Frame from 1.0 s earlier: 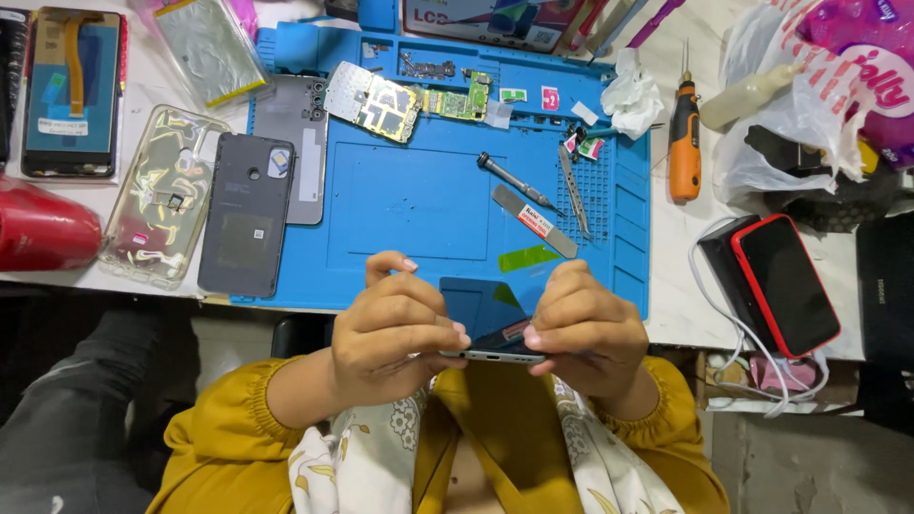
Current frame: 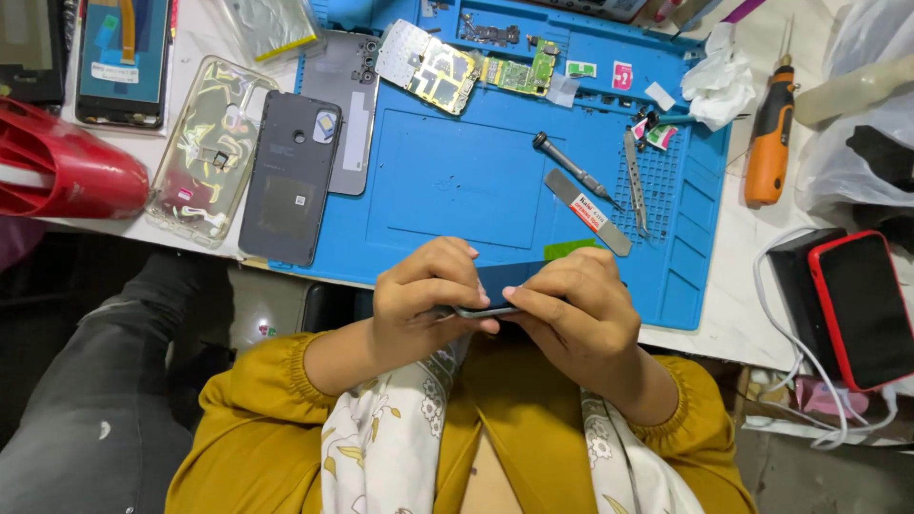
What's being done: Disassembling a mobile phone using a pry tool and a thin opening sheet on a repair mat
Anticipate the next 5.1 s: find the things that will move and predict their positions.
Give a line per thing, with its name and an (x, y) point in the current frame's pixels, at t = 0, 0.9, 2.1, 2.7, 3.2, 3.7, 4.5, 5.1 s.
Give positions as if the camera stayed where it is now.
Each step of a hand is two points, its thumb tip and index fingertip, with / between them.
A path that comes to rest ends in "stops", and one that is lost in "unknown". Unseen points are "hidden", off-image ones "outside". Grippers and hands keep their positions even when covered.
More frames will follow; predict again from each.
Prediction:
smartphone with dark screen and silver edge: (503, 288) (509, 272) (524, 253) (535, 253) (577, 305) (533, 305) (538, 300) (541, 298)
left hand: (499, 323)/(486, 307) (480, 301)/(466, 292) (539, 252)/(535, 260) (551, 256)/(542, 258) (567, 336)/(574, 313) (557, 372)/(557, 358) (557, 336)/(549, 331) (563, 340)/(553, 338)
right hand: (507, 297)/(509, 295) (527, 287)/(532, 289) (566, 294)/(576, 263) (585, 283)/(587, 277) (595, 341)/(598, 321) (566, 375)/(564, 359) (582, 371)/(586, 340) (566, 378)/(578, 334)

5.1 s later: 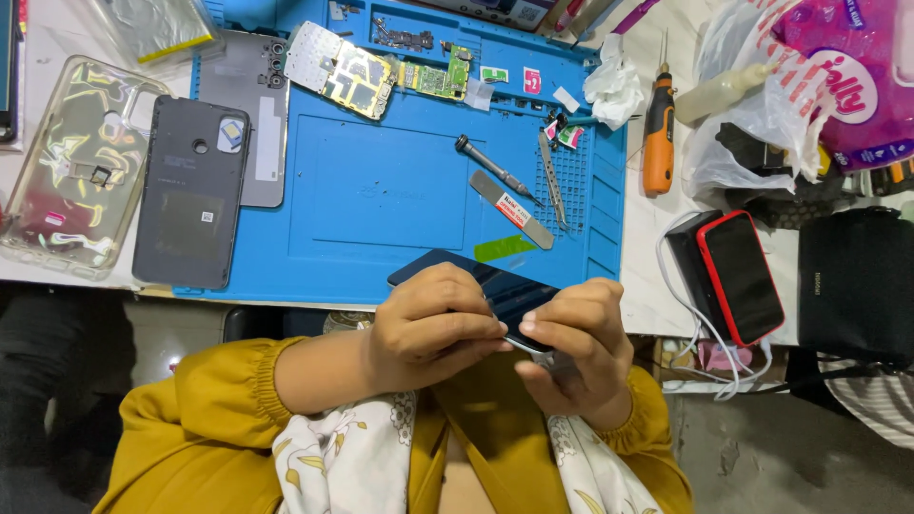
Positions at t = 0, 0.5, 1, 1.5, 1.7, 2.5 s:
smartphone with dark screen and silver edge: (486, 297) (490, 296) (519, 282) (507, 311) (504, 310) (451, 316)
left hand: (511, 335)/(501, 335) (508, 338)/(509, 329) (484, 323)/(493, 281) (530, 341)/(518, 329) (527, 350)/(515, 343) (459, 354)/(439, 335)
right hand: (516, 372)/(522, 328) (529, 343)/(521, 330) (529, 310)/(538, 292) (523, 353)/(522, 329) (522, 359)/(517, 334) (457, 340)/(454, 324)

